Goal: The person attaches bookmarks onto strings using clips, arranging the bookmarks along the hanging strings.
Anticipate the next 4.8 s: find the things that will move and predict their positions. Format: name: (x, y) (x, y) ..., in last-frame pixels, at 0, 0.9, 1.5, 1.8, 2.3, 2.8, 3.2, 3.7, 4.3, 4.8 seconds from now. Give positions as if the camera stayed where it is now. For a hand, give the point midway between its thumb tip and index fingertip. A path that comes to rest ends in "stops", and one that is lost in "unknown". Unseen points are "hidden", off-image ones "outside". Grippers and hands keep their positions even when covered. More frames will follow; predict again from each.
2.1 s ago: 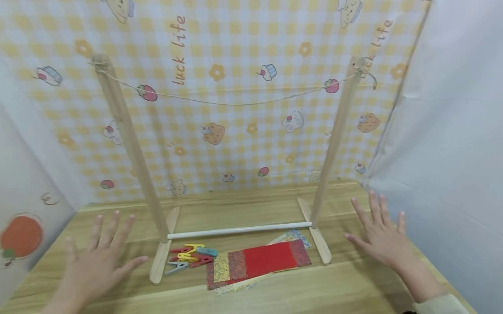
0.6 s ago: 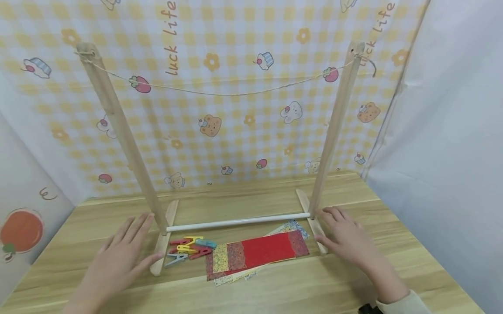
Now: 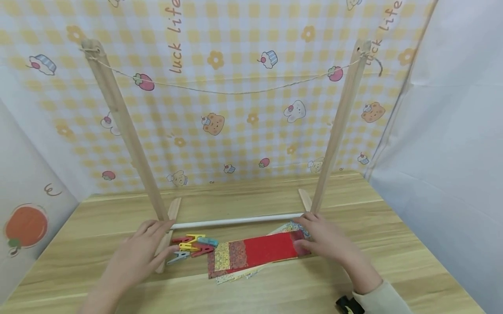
left hand: (172, 236) (194, 236) (196, 240) (195, 248) (192, 254) (192, 248) (193, 247) (191, 245) (196, 245) (199, 249)
right hand: (291, 234) (261, 245) (257, 252) (258, 253) (259, 253) (259, 251) (260, 249) stops

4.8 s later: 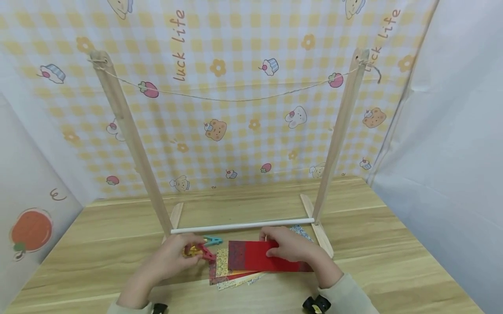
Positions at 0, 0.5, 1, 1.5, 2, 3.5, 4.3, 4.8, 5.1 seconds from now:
red bookmark with patterned ends: (264, 257) (268, 251) (275, 242) (281, 235) (284, 217) (310, 180) (329, 157) (337, 148) (340, 143)
red plastic clip: (207, 253) (208, 251) (211, 244) (213, 229) (214, 208) (254, 147) (283, 94) (306, 71) (311, 62)
left hand: (201, 253) (203, 250) (207, 242) (207, 230) (209, 206) (253, 147) (285, 89) (309, 62) (313, 52)
right hand: (261, 251) (265, 246) (272, 239) (278, 231) (283, 215) (314, 175) (333, 152) (341, 143) (345, 135)

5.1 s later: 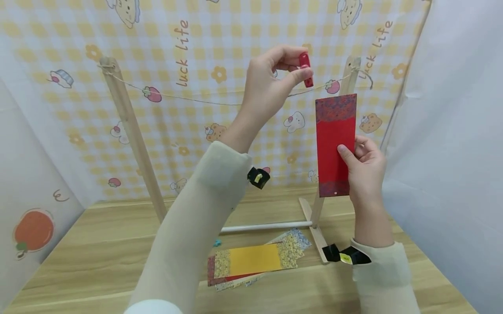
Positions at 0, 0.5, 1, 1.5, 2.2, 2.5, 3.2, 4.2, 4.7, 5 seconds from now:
red bookmark with patterned ends: (336, 146) (339, 141) (335, 138) (332, 136) (334, 134) (333, 133) (330, 132) (331, 139) stops
red plastic clip: (306, 69) (314, 67) (319, 67) (330, 71) (334, 79) (334, 80) (333, 83) (333, 88) stops
left hand: (308, 59) (316, 56) (321, 55) (333, 58) (337, 66) (339, 67) (337, 68) (327, 79) (315, 110) (302, 125)
right hand: (340, 138) (345, 132) (341, 130) (338, 129) (340, 126) (339, 125) (339, 134) (347, 147) (352, 156) (348, 162)

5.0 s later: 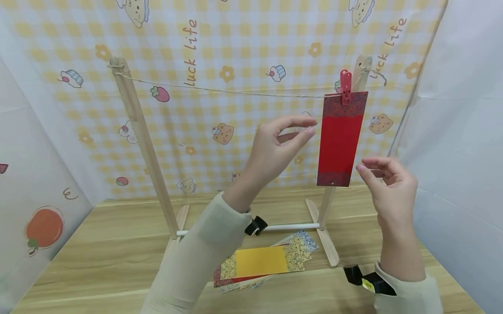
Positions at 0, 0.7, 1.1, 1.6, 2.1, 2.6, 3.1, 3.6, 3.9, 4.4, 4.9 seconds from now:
left hand: (314, 126) (267, 165) (224, 179) (193, 203) (175, 218) (182, 232) (187, 247) (187, 252) (186, 256) stops
right hand: (360, 164) (339, 181) (319, 193) (293, 206) (267, 223) (254, 245) (251, 256) (253, 262) stops

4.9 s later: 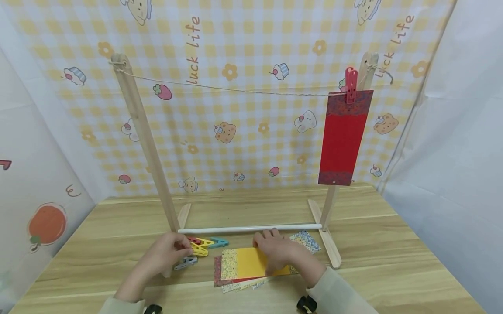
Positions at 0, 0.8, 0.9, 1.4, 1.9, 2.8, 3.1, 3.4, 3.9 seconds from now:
yellow bookmark with patterned ends: (259, 263) (263, 265) (263, 265) (264, 264) (265, 259) (272, 247) (275, 245) (276, 245) (274, 239)
yellow plastic clip: (199, 250) (209, 239) (210, 238) (210, 236) (213, 229) (213, 219) (214, 220) (215, 222) (219, 214)
left hand: (189, 256) (203, 235) (205, 232) (206, 224) (204, 225) (204, 216) (208, 218) (209, 217) (212, 212)
right hand: (257, 265) (257, 257) (258, 257) (259, 257) (263, 251) (270, 241) (274, 239) (275, 239) (274, 235)

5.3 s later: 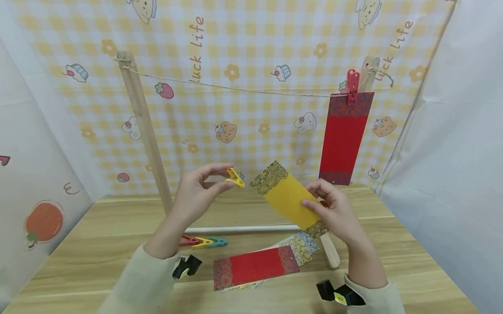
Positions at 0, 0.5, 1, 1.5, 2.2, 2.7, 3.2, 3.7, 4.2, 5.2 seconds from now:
yellow bookmark with patterned ends: (291, 200) (303, 186) (314, 169) (318, 160) (318, 155) (320, 149) (320, 149) (320, 149) (319, 151) (316, 151)
yellow plastic clip: (236, 178) (247, 157) (261, 131) (280, 111) (300, 91) (311, 73) (316, 82) (320, 87) (317, 92) (320, 101)
left hand: (230, 176) (243, 154) (257, 127) (278, 106) (301, 85) (313, 64) (318, 71) (324, 76) (322, 77) (325, 87)
right hand: (300, 199) (311, 185) (322, 171) (326, 160) (326, 153) (328, 149) (328, 148) (328, 149) (325, 150) (323, 152)

